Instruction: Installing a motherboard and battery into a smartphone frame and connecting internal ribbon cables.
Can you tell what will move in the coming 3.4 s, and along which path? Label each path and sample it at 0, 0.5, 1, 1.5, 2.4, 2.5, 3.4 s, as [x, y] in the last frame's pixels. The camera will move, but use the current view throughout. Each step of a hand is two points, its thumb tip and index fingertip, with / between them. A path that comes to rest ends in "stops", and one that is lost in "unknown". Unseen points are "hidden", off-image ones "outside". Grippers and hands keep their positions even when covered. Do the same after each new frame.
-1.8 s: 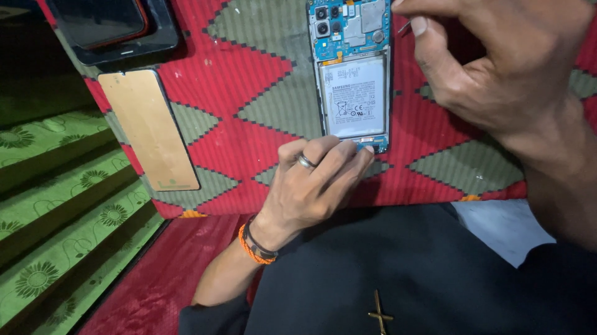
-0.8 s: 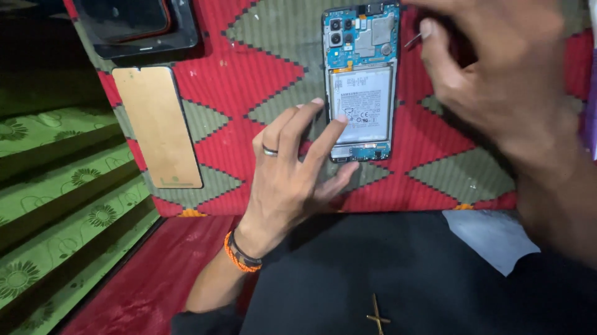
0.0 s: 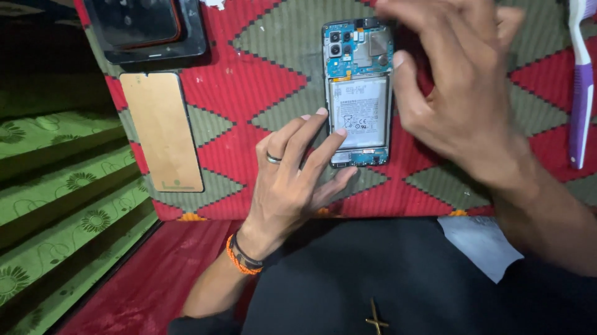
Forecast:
opened smartphone with blue motherboard and battery: [359, 93] [363, 96] [366, 90] [366, 98] [367, 75] [366, 73] [368, 67]
small blue charging circuit board: [370, 157] [368, 161] [373, 155] [388, 160] [385, 141] [384, 140] [377, 137]
left hand: [356, 163]/[340, 131] [358, 165]/[339, 133] [358, 161]/[353, 141] [358, 160]/[350, 127] [351, 149]/[356, 118] [349, 147]/[356, 117] [344, 148]/[345, 131]
right hand: [412, 41]/[387, 1] [419, 34]/[406, 2] [422, 28]/[405, 0] [415, 33]/[389, 13] [416, 27]/[398, 13] [399, 59]/[401, 44] [408, 150]/[403, 137]

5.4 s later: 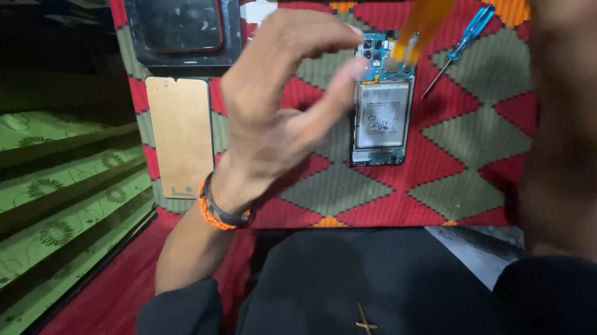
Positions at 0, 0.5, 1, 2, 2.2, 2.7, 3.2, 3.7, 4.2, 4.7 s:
blue-handled screwdriver: [458, 50] [458, 50] [458, 50] [458, 50] [458, 50] [458, 50] [467, 36] hidden hidden hidden
black ribbon flex cable: [424, 23] [408, 78] [410, 113] [462, 135] [472, 134] [454, 129] [411, 103] [417, 113] [409, 156] [407, 142]
left hand: [374, 77]/[359, 46] [409, 96]/[404, 79] [415, 97]/[409, 98] [417, 99]/[416, 79] [423, 104]/[417, 89] [431, 115]/[421, 97] [398, 74]/[408, 67] [409, 93]/[420, 80] [419, 117]/[414, 116] [417, 121]/[410, 123]
right hand: outside [407, 83]/[428, 68] [418, 108]/[413, 125] [440, 138]/[464, 126] [442, 139]/[466, 129] [440, 128]/[452, 127] [481, 47]/[476, 27] [468, 75]/[462, 63] [424, 129]/[417, 115] [413, 131]/[417, 129]

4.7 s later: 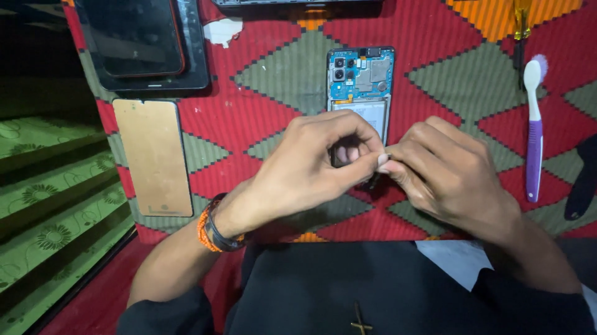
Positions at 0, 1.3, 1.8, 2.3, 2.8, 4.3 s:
black ribbon flex cable: [376, 177] [373, 189] [369, 180] [377, 125] [424, 116] [417, 126]
left hand: [383, 159]/[377, 160] [378, 152]/[370, 157] [380, 156]/[370, 160] [354, 118]/[355, 111] [382, 145]/[373, 135] [392, 160]/[392, 148]
right hand: [383, 165]/[390, 160] [377, 180]/[390, 178] [378, 172]/[401, 188] [509, 84]/[496, 93] [421, 153]/[391, 160] [398, 161]/[391, 181]

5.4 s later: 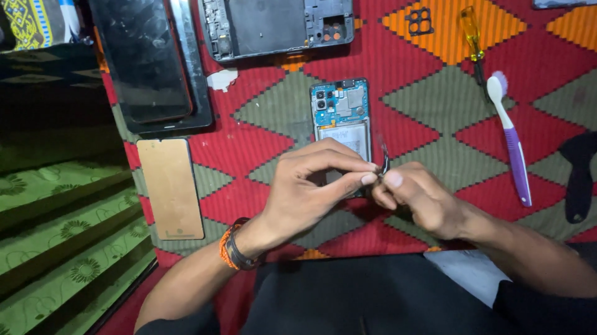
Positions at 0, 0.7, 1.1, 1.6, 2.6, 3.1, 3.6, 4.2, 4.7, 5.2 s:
blue-handled screwdriver: hidden hidden [389, 147] hidden hidden hidden [410, 162] [488, 144] [397, 157] [393, 159]
black ribbon flex cable: [384, 162] [387, 147] [361, 138] [376, 144] [411, 145] [414, 143] [401, 132] [361, 168] [367, 170] [363, 167]
left hand: [372, 178]/[375, 167] [366, 173]/[366, 163] [347, 157]/[344, 150] [360, 168]/[361, 161] [363, 169]/[360, 165] [365, 174]/[361, 164] [358, 164]/[357, 158] [337, 148]/[339, 139] [334, 139]/[337, 121] [339, 142]/[341, 124]
right hand: [391, 172]/[395, 209] [384, 173]/[385, 197] [396, 152]/[386, 168] [381, 174]/[375, 161] [379, 176]/[383, 168] [384, 169]/[392, 165] [394, 163]/[394, 152] [455, 157]/[455, 133] [373, 167]/[376, 166] [370, 168]/[375, 170]

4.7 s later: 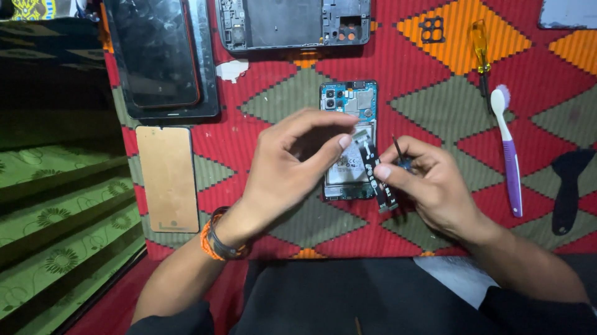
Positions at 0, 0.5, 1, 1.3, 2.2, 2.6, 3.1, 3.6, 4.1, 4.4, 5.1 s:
blue-handled screwdriver: [403, 159] [399, 161] [398, 160] [397, 152] hidden hidden hidden [406, 165] [416, 155] [413, 166] [417, 164]
black ribbon flex cable: [375, 170] [370, 167] [364, 171] [353, 166] [358, 176] [359, 178] [366, 182] [366, 173] [376, 172] [361, 174] [370, 168]
left hand: [346, 136]/[350, 119] [350, 140]/[354, 121] [360, 160]/[350, 161] [360, 167]/[364, 156] [370, 176]/[373, 173] [373, 178]/[374, 174] [379, 185]/[382, 179] [368, 171]/[370, 172] [375, 174]/[371, 173] stops
right hand: [379, 168]/[381, 167] [375, 169]/[380, 172] [397, 166]/[385, 164] [399, 160]/[386, 176] [383, 173]/[393, 193] [384, 175]/[395, 194] [396, 181]/[397, 204] [411, 161]/[395, 167] [400, 163]/[396, 165] [387, 171]/[389, 172] [385, 169]/[393, 187]

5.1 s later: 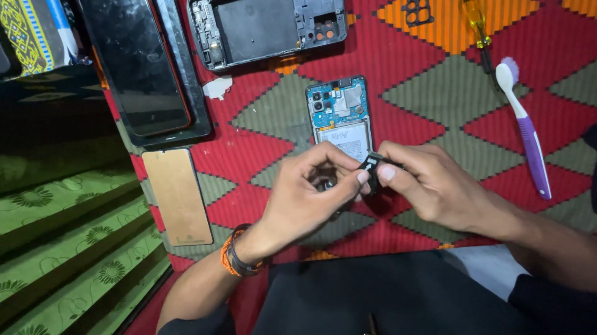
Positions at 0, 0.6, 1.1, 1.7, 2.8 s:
black ribbon flex cable: [364, 170] [338, 178] [340, 185] [341, 185] [340, 162]
left hand: [367, 177]/[360, 175] [367, 181]/[367, 171] [367, 185]/[367, 179] [371, 187]/[368, 178] [354, 164]/[355, 151]
right hand: [380, 169]/[394, 185] [388, 167]/[392, 159] [377, 176]/[381, 168] [379, 173]/[384, 170] [393, 158]/[386, 134]

